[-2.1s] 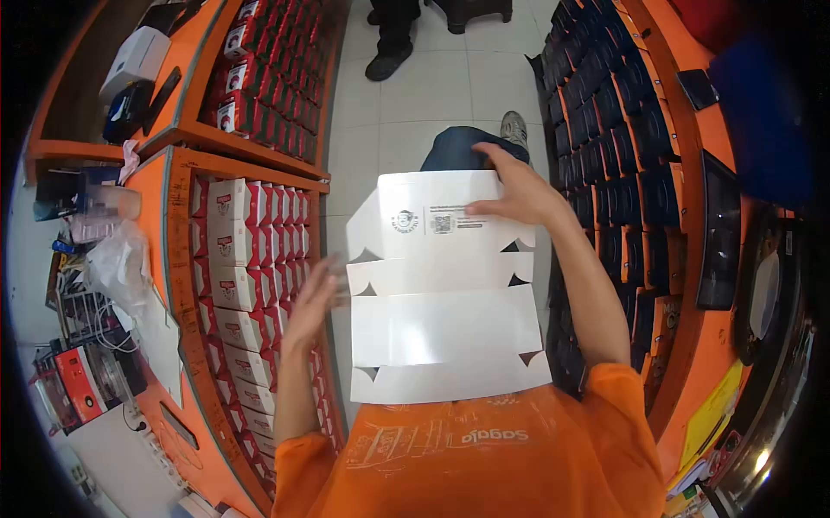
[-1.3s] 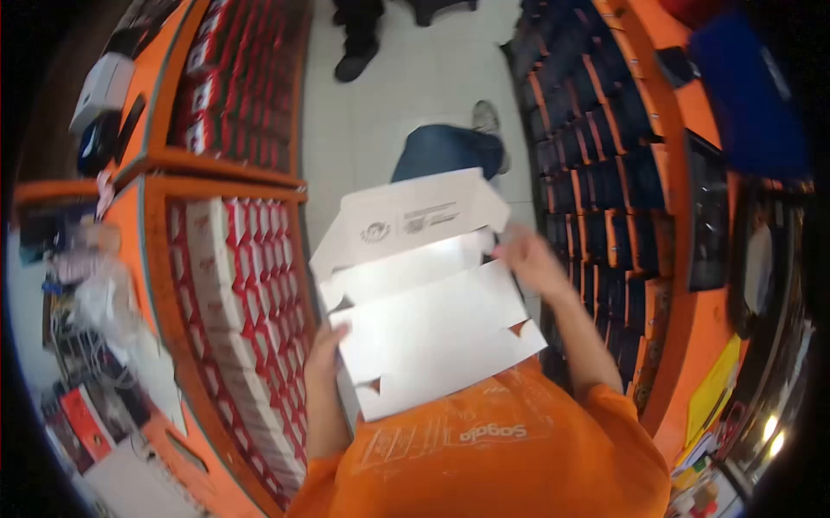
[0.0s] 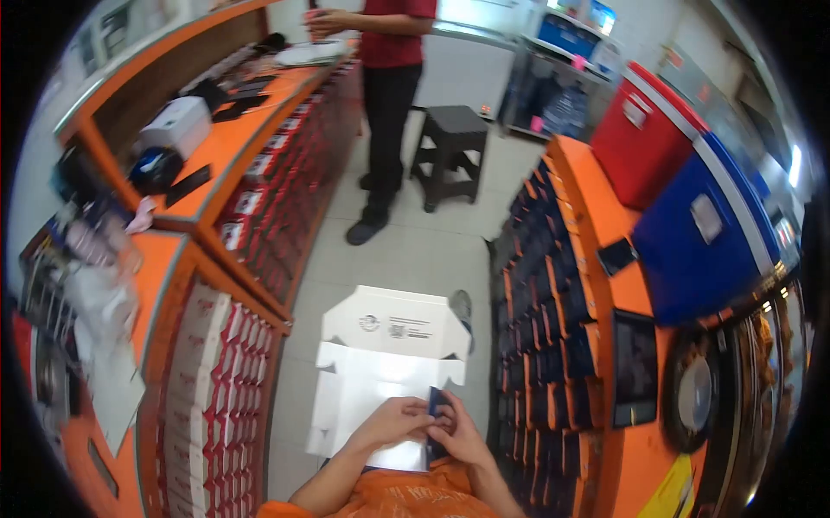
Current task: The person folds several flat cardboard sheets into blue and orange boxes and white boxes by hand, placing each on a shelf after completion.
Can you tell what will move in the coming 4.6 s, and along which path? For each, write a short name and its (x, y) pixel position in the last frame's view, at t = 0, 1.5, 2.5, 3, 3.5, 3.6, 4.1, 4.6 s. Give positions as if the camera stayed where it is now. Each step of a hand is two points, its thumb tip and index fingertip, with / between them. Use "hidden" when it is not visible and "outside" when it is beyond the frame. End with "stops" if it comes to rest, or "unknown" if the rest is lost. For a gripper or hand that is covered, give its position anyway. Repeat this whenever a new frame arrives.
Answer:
blue and orange cardboard box: (386, 378) (404, 356) (449, 348) (398, 405) (366, 409) (366, 411) (373, 404) (354, 384)
left hand: (431, 414)/(431, 401) (378, 399)/(391, 376) (435, 447)/(438, 406) (402, 432)/(391, 434) (395, 465)/(406, 438) (389, 482)/(412, 432) (385, 443)/(391, 436) (357, 405)/(360, 392)
right hand: (427, 427)/(439, 392) (462, 413)/(467, 406) (467, 418)/(478, 392) (420, 451)/(423, 412) (407, 452)/(428, 382) (401, 450)/(424, 397) (407, 433)/(413, 424) (398, 452)/(401, 435)

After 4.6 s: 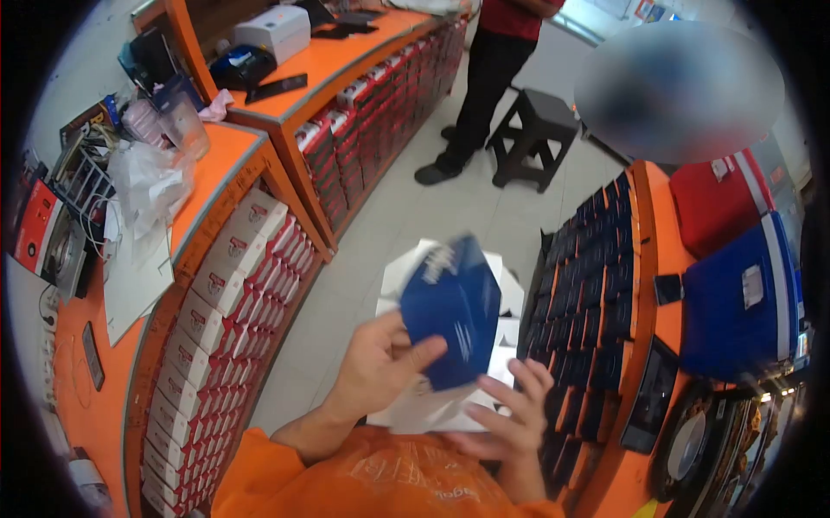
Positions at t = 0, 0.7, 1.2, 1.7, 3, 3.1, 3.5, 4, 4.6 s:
blue and orange cardboard box: (450, 324) (459, 370) (468, 350) (466, 377) (481, 408) (477, 405) (434, 357) (507, 418) (555, 461)
left hand: (448, 347)/(450, 334) (449, 351)/(452, 328) (469, 338)/(473, 323) (385, 373)/(401, 371) (444, 397)/(461, 344) (475, 385)/(478, 357) (354, 330)/(413, 298) (493, 382)/(503, 341) (576, 414)/(601, 415)
right hand: (463, 405)/(480, 388) (465, 426)/(488, 377) (507, 380)/(511, 351) (483, 414)/(498, 354) (464, 413)/(481, 383) (437, 402)/(453, 381) (451, 389)/(450, 354) (496, 443)/(503, 415) (553, 496)/(546, 474)

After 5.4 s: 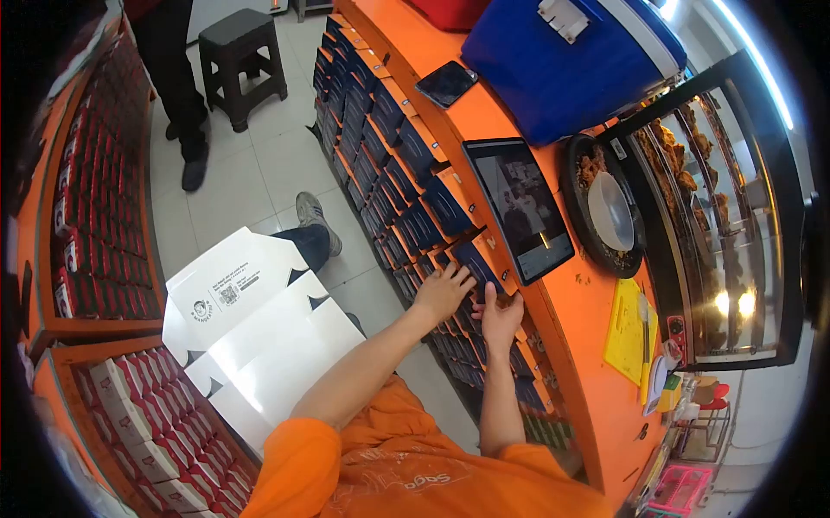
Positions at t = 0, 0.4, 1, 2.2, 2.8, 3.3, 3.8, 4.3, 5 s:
blue and orange cardboard box: (259, 334) (259, 334) (263, 345) (219, 374) (241, 396) (236, 403) (218, 442) (219, 397) (218, 390)
left hand: (454, 294)/(470, 274) (453, 249)/(442, 205) (338, 358)/(317, 342) (241, 396)/(203, 366) (237, 454)/(243, 442) (251, 465)/(245, 459) (258, 503)/(243, 446) (255, 436)/(257, 423) (255, 441)/(253, 431)
right hand: (492, 279)/(500, 285) (492, 269)/(490, 283) (348, 332)/(337, 322) (317, 412)/(290, 401) (253, 366)/(248, 314) (294, 447)/(248, 404) (268, 474)/(208, 395) (247, 422)/(235, 409) (261, 448)/(281, 433)

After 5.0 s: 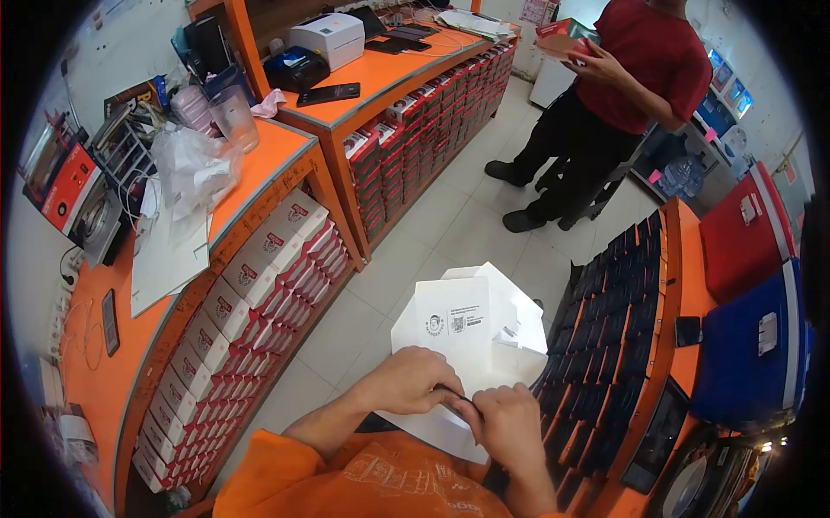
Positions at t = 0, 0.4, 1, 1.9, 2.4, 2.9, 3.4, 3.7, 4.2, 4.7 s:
blue and orange cardboard box: (467, 350) (498, 360) (472, 390) (494, 384) (494, 394) (487, 410) (458, 407) (469, 413) outside (550, 512)
left hand: (452, 397)/(455, 391) (485, 391)/(484, 382) (480, 365)/(474, 357) (509, 410)/(518, 375) (380, 365)/(413, 311) (490, 416)/(491, 339) (467, 343)/(482, 352) (461, 383)/(478, 327) (540, 464)/(563, 469) (550, 486)/(584, 490)
right hand: (455, 404)/(482, 412) (529, 392)/(549, 394) (494, 416)/(503, 387) (513, 421)/(533, 372) (560, 422)/(584, 390) (514, 433)/(519, 392) (517, 404)/(530, 387) (478, 448)/(498, 407) outside/(528, 517) outside/(533, 512)

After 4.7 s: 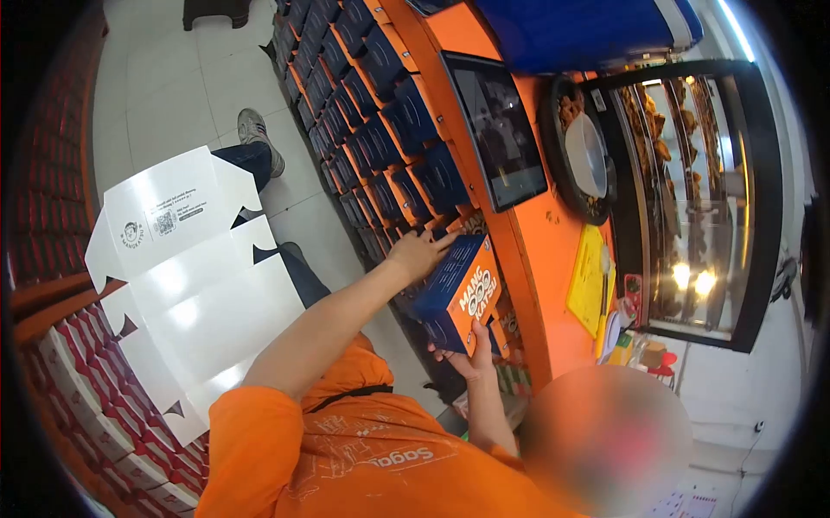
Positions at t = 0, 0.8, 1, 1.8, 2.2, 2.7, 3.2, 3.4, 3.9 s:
blue and orange cardboard box: (459, 295) (452, 282) (447, 283) (470, 251) (465, 243) hidden hidden hidden hidden
blue and orange cardboard box: (195, 291) (195, 291) (195, 291) (195, 291) (194, 293) (191, 305) (171, 308) (150, 300) (121, 312)
left hand: (430, 259)/(469, 236) (434, 250)/(432, 228) (424, 251)/(429, 227) (345, 324)/(339, 286) (280, 304)/(240, 276) (261, 305)/(217, 286) (134, 311)/(154, 293) (115, 304)/(114, 275) (178, 315)/(131, 292)
right hand: (477, 317)/(443, 308) (465, 304)/(448, 291) (465, 301)/(441, 294) (476, 270)/(492, 264) (481, 263)/(486, 264) (277, 314)/(253, 300) (236, 318)/(200, 283) (214, 364)/(199, 314) (187, 325)/(177, 299)

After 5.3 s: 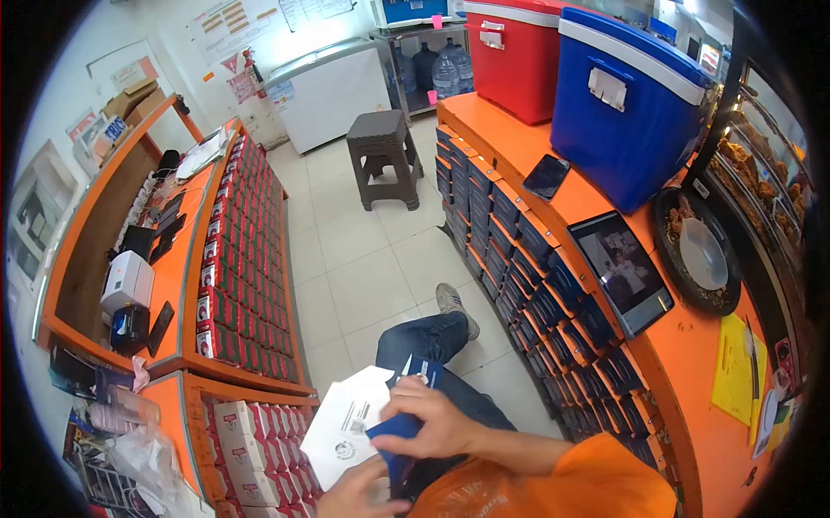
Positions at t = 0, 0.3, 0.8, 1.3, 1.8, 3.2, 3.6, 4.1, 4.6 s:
blue and orange cardboard box: (370, 421) (371, 418) (341, 450) (338, 466) (358, 476) (370, 454) (373, 469) (362, 451) (375, 412)
left hand: (414, 485)/(405, 473) (397, 464)/(399, 462) (399, 480)/(398, 474) (323, 437)/(333, 422) (380, 446)/(382, 449) (367, 482)/(329, 408) (376, 459)/(367, 401) (318, 481)/(324, 403) (378, 420)/(342, 399)
right hand: (379, 438)/(387, 420) (404, 462)/(400, 452) (412, 477)/(425, 460) (392, 469)/(373, 456) (388, 457)/(378, 439) (431, 423)/(424, 407) (394, 440)/(390, 410) (415, 420)/(409, 394) (411, 394)/(408, 357)

